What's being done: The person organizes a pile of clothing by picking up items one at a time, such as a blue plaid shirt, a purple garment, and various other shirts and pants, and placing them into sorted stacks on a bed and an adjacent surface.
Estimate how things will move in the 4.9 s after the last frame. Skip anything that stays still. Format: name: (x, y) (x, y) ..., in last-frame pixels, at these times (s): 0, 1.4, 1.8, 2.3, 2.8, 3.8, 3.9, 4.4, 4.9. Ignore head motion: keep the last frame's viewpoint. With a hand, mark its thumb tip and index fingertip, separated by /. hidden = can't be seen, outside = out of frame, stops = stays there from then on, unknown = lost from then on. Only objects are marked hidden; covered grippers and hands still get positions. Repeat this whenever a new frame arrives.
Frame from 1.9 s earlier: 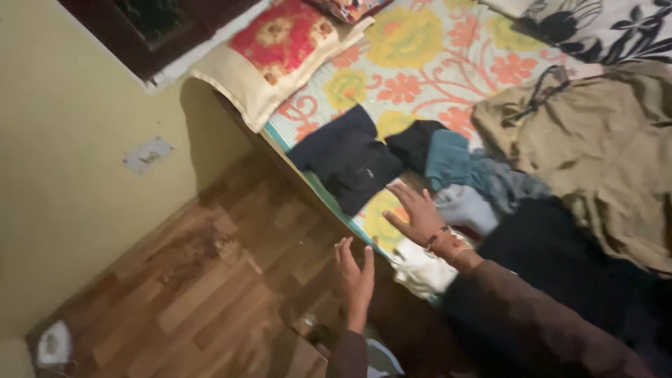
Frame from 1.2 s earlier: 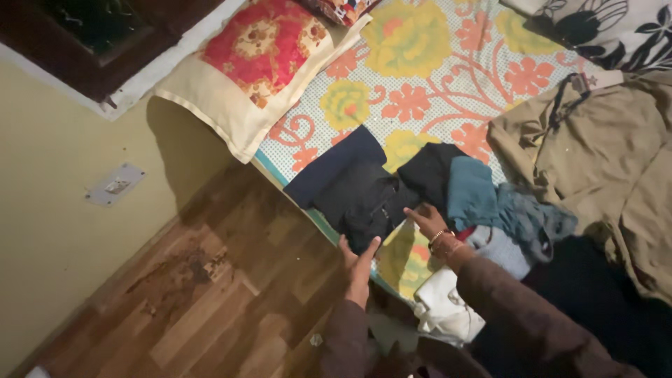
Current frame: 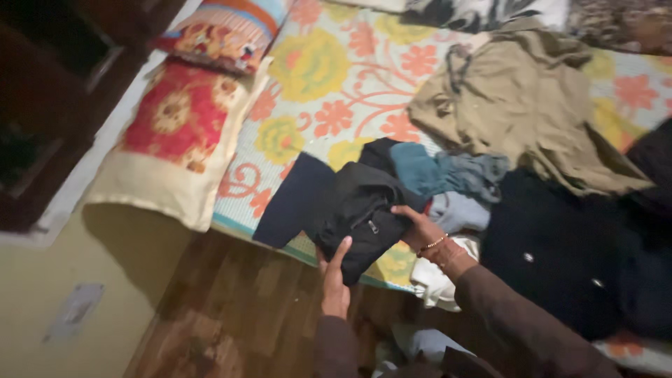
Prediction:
folded black garment with zipper: (359, 218) outside outside outside outside outside outside outside outside
left hand: (349, 242)/(327, 227) outside outside outside outside outside outside outside outside
right hand: (396, 210)/(386, 206) outside outside outside outside outside outside outside outside

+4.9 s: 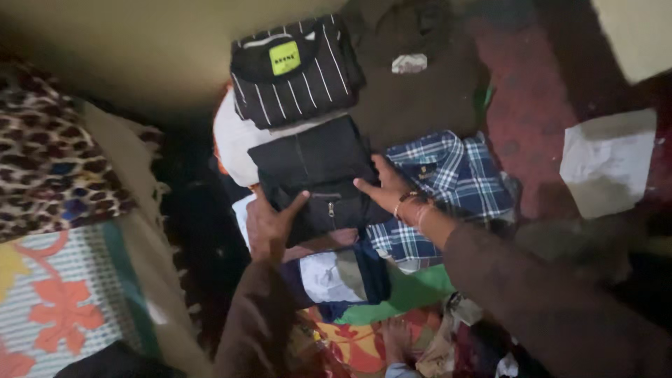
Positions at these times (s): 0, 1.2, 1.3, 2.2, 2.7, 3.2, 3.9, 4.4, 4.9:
right hand: (355, 183)/(371, 156) outside outside unknown

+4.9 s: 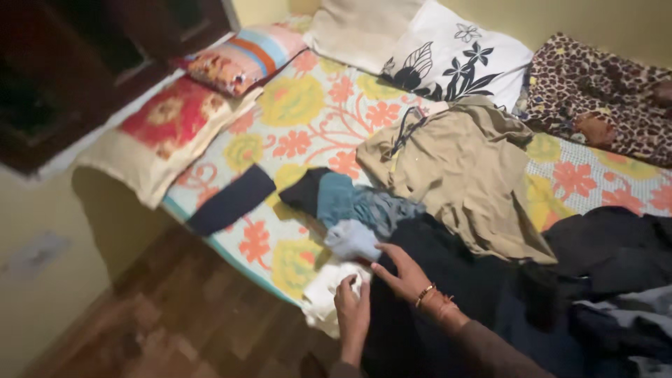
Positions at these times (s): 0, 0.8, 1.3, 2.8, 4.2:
light blue-grey knitted sweater: (354, 240) (354, 240) (354, 240) (320, 229) (291, 215)
teal and black cloth bundle: (349, 203) (349, 203) (319, 192) (323, 188) (297, 190)
left hand: (366, 281)/(355, 275) (302, 241)/(303, 242) (279, 204)/(295, 197) (303, 190)/(290, 197) (295, 193)/(312, 178)
right hand: (374, 267)/(377, 246) (326, 219)/(334, 208) (340, 189)/(353, 179) (338, 226)/(325, 229) (299, 218)/(300, 217)

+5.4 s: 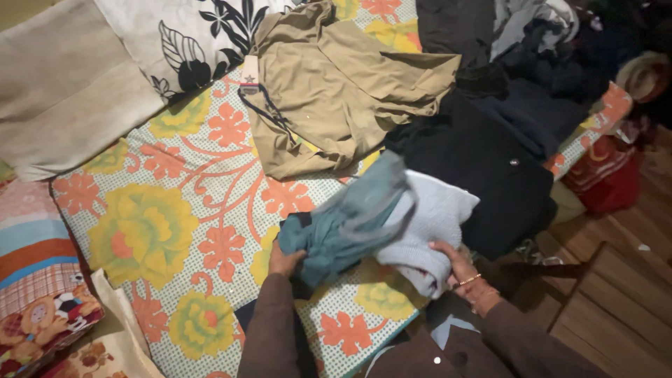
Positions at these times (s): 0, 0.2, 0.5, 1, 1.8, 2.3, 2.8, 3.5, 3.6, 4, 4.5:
light blue-grey knitted sweater: (428, 229) (427, 246) (431, 249) (440, 242) outside outside outside outside outside outside outside
teal and black cloth bundle: (341, 226) (334, 242) (334, 238) (345, 237) (480, 160) (463, 159) (506, 146) hidden hidden hidden hidden
left hand: (305, 247)/(290, 232) (298, 257)/(271, 242) (306, 253)/(282, 246) (333, 262)/(330, 248) (451, 194)/(457, 188) (475, 172)/(455, 167) (508, 135)/(479, 123) outside outside outside/(662, 40) outside
right hand: (435, 243)/(427, 241) (442, 262)/(433, 265) (446, 266)/(436, 268) (450, 260)/(438, 265) outside/(664, 201) outside outside outside outside outside outside

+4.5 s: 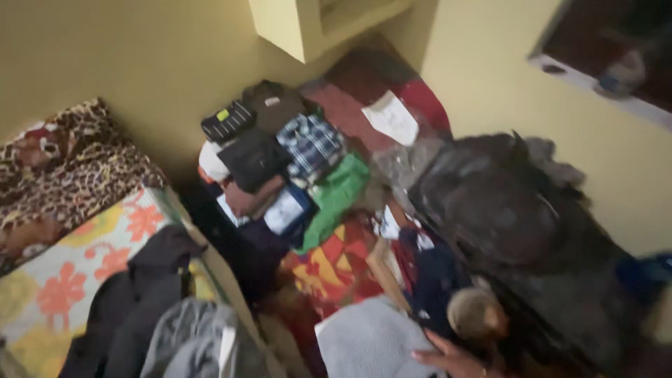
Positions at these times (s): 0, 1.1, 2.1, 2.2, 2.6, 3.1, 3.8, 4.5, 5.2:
light blue-grey knitted sweater: (373, 341) (295, 131) (305, 141) stops
left hand: (333, 337)/(324, 318) (303, 164)/(297, 153) (369, 349)/(346, 328) outside/(355, 373) outside outside outside outside outside
right hand: (420, 353)/(422, 333) (307, 156)/(305, 141) (387, 339)/(383, 304) (397, 361)/(392, 323) outside outside outside outside outside

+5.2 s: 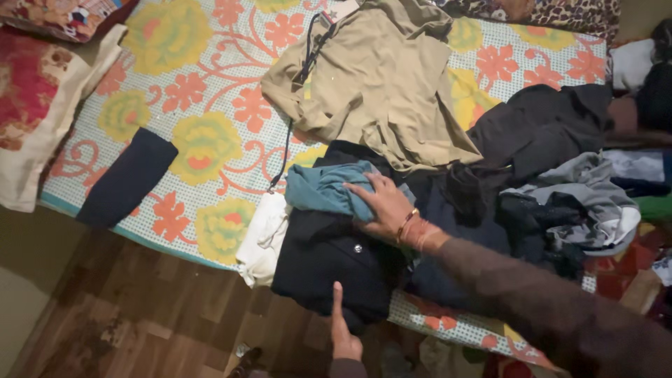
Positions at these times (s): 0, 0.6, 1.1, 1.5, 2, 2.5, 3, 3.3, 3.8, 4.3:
teal and black cloth bundle: (341, 189) (370, 122) (382, 153) (382, 153) (382, 153) (382, 153) (382, 153) hidden hidden hidden
black coat with silver buttons: (336, 257) (333, 236) (338, 236) (335, 284) outside outside outside outside outside outside
left hand: (337, 287)/(343, 292) (338, 293)/(333, 296) (336, 295)/(337, 296) (322, 318)/(340, 305) outside outside outside/(653, 375) (644, 298)/(619, 279) (583, 243)/(574, 232) (617, 245)/(611, 230)
right hand: (360, 224)/(347, 179) (395, 124)/(387, 95) (412, 220)/(422, 205) (399, 296)/(381, 307) outside outside outside (668, 343)/(647, 328) (647, 284)/(657, 260) (651, 258)/(653, 235)

